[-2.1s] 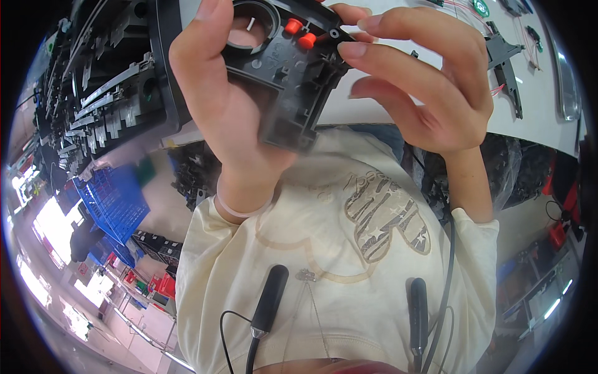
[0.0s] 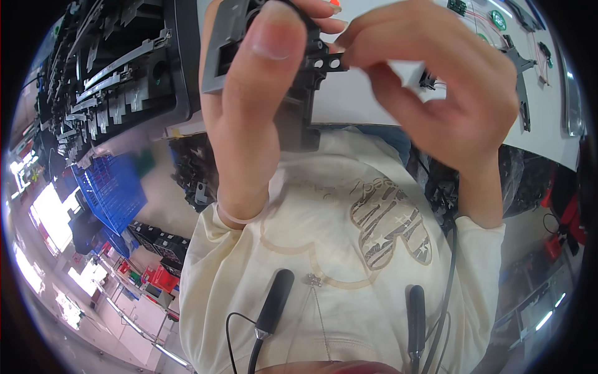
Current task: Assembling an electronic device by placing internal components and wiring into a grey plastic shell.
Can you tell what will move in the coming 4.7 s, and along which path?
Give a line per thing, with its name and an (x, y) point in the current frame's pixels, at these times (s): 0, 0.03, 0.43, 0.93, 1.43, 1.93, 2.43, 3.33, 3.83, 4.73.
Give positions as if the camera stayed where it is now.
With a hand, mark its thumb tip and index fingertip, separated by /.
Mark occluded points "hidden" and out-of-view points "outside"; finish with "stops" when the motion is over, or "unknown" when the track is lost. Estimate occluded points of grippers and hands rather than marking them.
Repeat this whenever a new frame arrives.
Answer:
grey plastic shell: (299, 75) (303, 80) (320, 102) (316, 101) (264, 89) (271, 112) (256, 68) (317, 118) (315, 94) (289, 76)
small red button: hidden hidden hidden hidden (292, 63) (298, 71) hidden hidden (356, 84) (338, 74)
small red button: (335, 3) (335, 3) (335, 4) (335, 5) (335, 6) hidden hidden hidden (336, 80) (318, 75)
left hand: (169, 42)/outside (172, 40)/outside (202, 25)/outside (216, 24)/outside (119, 12)/outside (153, 50)/outside (196, 34)/(295, 8) (201, 26)/(307, 57) (161, 62)/(306, 3) (226, 41)/(289, 5)
right hand: (381, 51)/(378, 32) (378, 58)/(374, 40) (375, 110)/(368, 93) (381, 126)/(378, 109) (361, 2)/outside (343, 34)/(335, 16) (360, 84)/(351, 73) (382, 70)/(358, 72) (444, 81)/(427, 63) (521, 74)/(520, 44)

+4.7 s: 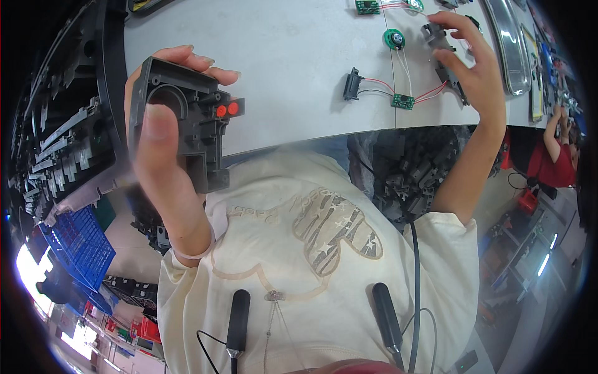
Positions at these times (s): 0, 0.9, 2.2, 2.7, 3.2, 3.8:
grey plastic shell: (192, 122) (180, 121) (190, 116) (182, 117) (229, 102) (237, 94)
small red button: (234, 108) (226, 115) (229, 112) (226, 113) (276, 95) hidden
small red button: (221, 111) (216, 117) (218, 114) (215, 116) (263, 96) hidden
wired circuit board with speaker, motor and grey bracket: (367, 7) (367, 7) (360, 30) outside outside (346, 71)
left hand: (130, 109)/(191, 51) (129, 105)/(192, 56) (142, 90)/(203, 51) (123, 89)/(197, 44) (202, 45)/(261, 7) (128, 80)/outside
right hand: (444, 52)/(438, 23) (441, 3)/outside outside unknown

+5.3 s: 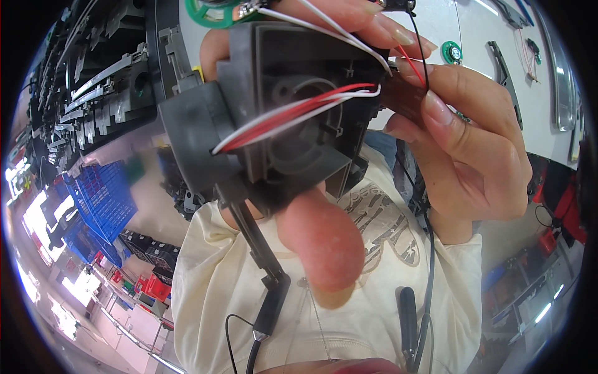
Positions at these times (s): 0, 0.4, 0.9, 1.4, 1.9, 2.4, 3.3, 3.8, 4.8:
grey plastic shell: (304, 108) (302, 116) (304, 140) (306, 148) (286, 110) (292, 131) (292, 123) (298, 118) (351, 98)
wired circuit board with speaker, motor and grey bracket: (402, 93) (398, 105) (383, 117) (387, 107) (374, 86) (385, 123) (386, 109) (372, 103) (414, 62)
left hand: (216, 278)/outside (226, 283)/outside (267, 278)/(312, 58) (279, 292)/(367, 56) (232, 254)/(303, 7) (253, 282)/(315, 48) (230, 270)/(317, 31) (241, 271)/(337, 36) (364, 198)/(300, 22)
right hand: (382, 123)/(421, 99) (376, 134)/(412, 112) (376, 136)/(407, 122) (383, 123)/(399, 101) (379, 115)/(405, 89) (376, 141)/(407, 137) (392, 138)/(421, 113) (389, 124)/(403, 102) (424, 75)/(395, 20)

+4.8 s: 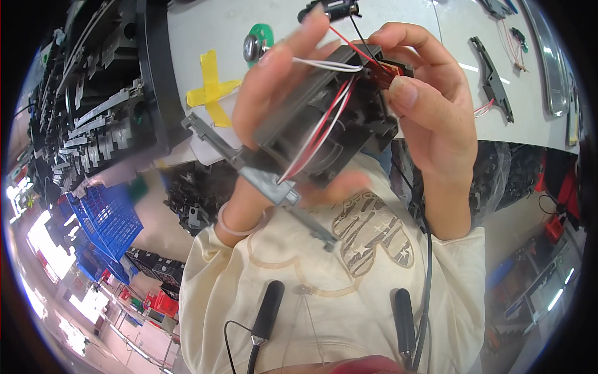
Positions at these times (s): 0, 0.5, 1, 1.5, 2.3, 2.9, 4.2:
grey plastic shell: (327, 117) (388, 168) (386, 144) (384, 144) (379, 158) (377, 161) (398, 142)
small red button: hidden (394, 112) (368, 102) (345, 95) (340, 138) (336, 140) (342, 129)
wired circuit board with speaker, motor and grey bracket: (385, 75) (375, 126) (372, 92) (360, 115) (347, 167) (347, 166) (365, 141)
left hand: (347, 208)/(272, 53) (370, 153)/(366, 60) (333, 52)/(381, 67) (346, 103)/(362, 81) (340, 191)/(329, 100) (341, 189)/(321, 125) (364, 162)/(373, 121)
right hand: (397, 86)/(369, 32) (423, 156)/(390, 79) (380, 101)/(383, 32) (421, 135)/(414, 60) (402, 186)/(418, 113) (398, 192)/(413, 110) (412, 105)/(396, 30)

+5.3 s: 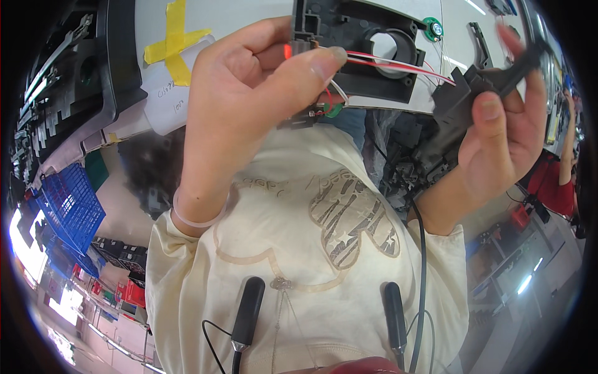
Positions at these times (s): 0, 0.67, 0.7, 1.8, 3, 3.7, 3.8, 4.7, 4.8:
grey plastic shell: (355, 42) (361, 52) (362, 52) (365, 61) (373, 97) (373, 50) (368, 39) (330, 54) (332, 57)
small red button: (288, 51) (302, 64) (302, 64) hidden (303, 71) outside outside hidden hidden
wired circuit board with speaker, motor and grey bracket: (322, 49) (330, 63) (331, 64) (324, 66) (339, 87) outside outside (328, 3) (332, 6)
left hand: (332, 45)/(323, 39) (340, 67)/(333, 57) (341, 68)/(334, 57) (316, 44)/(336, 53) (337, 103)/(332, 71) (122, 57)/(219, 85) (226, 74)/(297, 109) outside outside
right hand: (486, 97)/(496, 43) (512, 70)/(511, 29) (511, 74)/(499, 26) (427, 83)/(443, 68) (487, 94)/(385, 26) (412, 37)/outside (412, 25)/outside (362, 61)/(367, 37) (363, 63)/(364, 39)

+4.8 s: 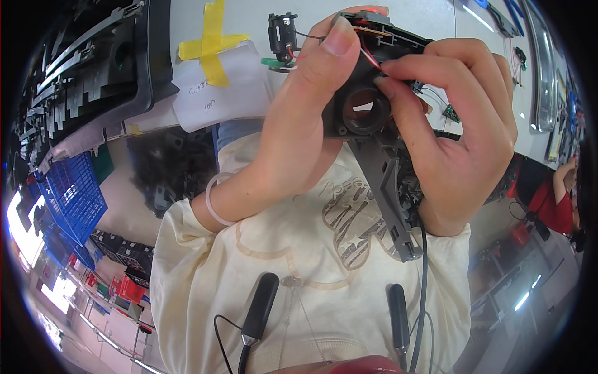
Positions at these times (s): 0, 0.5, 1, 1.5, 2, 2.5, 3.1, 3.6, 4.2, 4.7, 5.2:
grey plastic shell: (366, 77) (372, 83) (374, 87) (402, 110) (384, 89) (355, 41) (355, 60) (329, 46) (335, 49) (343, 50) (346, 54)
wired circuit board with speaker, motor and grey bracket: (370, 32) (362, 37) (365, 34) (394, 83) (387, 54) (342, 3) (346, 19) (321, 6) (341, 14) (349, 17) (369, 23)
left hand: (312, 6)/(375, 15) (356, 41)/(379, 33) (372, 46)/(383, 38) (431, 138)/(429, 102) (412, 137)/(402, 55) (370, 59)/outside (378, 63)/(361, 10) (241, 49)/(351, 35) (241, 45)/(354, 23) (328, 31)/(377, 22) (320, 33)/(380, 24)
right hand: (391, 84)/(395, 64) (428, 129)/(395, 91) (436, 129)/(409, 94) (328, 71)/(321, 46) (440, 45)/(397, 27) (427, 135)/(417, 84) (444, 131)/(422, 91) (385, 111)/(382, 61) (377, 101)/(376, 77) (386, 107)/(405, 83) (385, 108)/(393, 68)

